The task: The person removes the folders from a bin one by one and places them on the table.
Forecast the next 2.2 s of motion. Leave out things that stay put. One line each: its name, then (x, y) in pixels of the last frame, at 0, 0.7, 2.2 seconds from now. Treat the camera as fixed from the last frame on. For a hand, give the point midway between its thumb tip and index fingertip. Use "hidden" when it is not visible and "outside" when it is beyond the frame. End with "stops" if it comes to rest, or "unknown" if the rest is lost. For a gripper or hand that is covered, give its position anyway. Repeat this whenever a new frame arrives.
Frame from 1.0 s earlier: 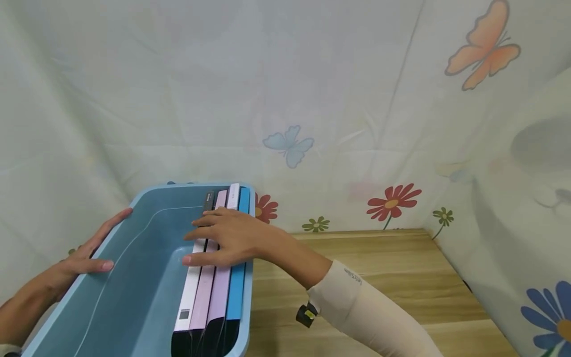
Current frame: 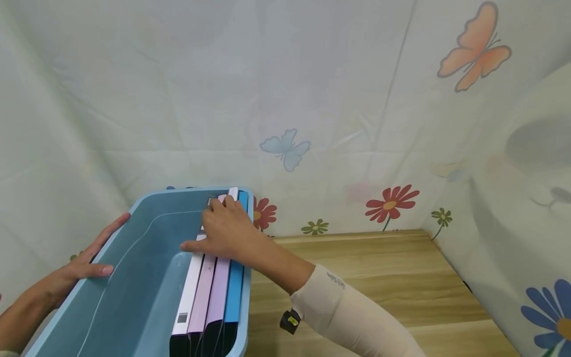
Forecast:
black folder with white spine label: (194, 268) (186, 269) (192, 252)
right hand: (196, 240) (191, 241) (237, 203)

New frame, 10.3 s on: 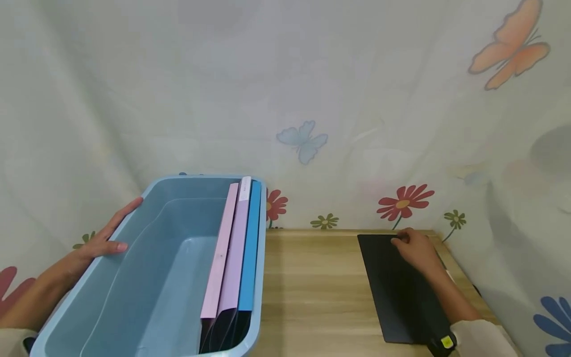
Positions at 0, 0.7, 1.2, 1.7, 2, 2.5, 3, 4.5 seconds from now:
pink folder: (222, 247) (222, 247) (222, 247) (222, 247) (222, 247) (222, 247) (222, 247) (208, 248)
right hand: (387, 235) (350, 211) (327, 203) (306, 200) (287, 199) (253, 204) (233, 208) (210, 214)

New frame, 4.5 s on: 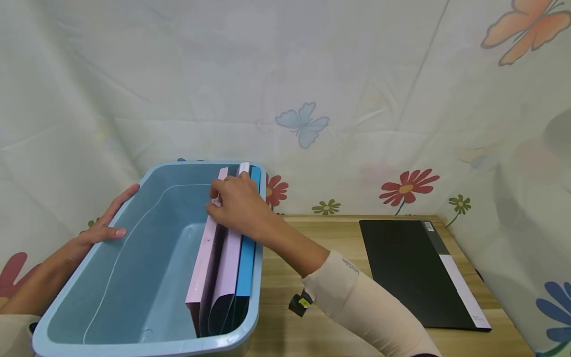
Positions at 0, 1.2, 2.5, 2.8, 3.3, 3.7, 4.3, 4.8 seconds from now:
pink folder: (208, 236) (210, 238) (202, 235) (202, 236) (207, 242) (214, 243) (234, 243) (268, 243)
right hand: (209, 202) (209, 208) (222, 185) (232, 181) (246, 184) (256, 189) (279, 190) (311, 190)

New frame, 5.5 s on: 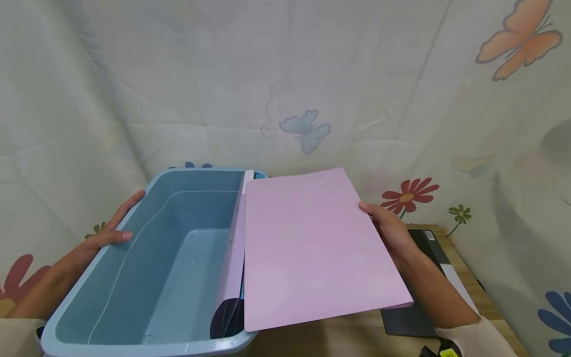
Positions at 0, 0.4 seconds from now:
pink folder: (318, 248) (331, 250)
right hand: (350, 205) (361, 211)

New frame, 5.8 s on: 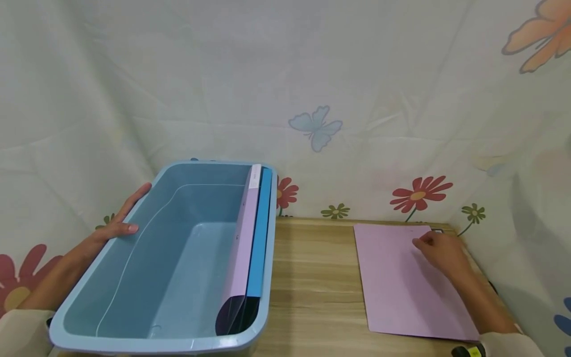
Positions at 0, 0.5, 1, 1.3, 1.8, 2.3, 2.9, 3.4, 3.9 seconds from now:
right hand: (409, 241) (388, 235) (373, 228) (363, 225) (343, 215) (319, 210) (290, 204) (273, 202) (261, 199)

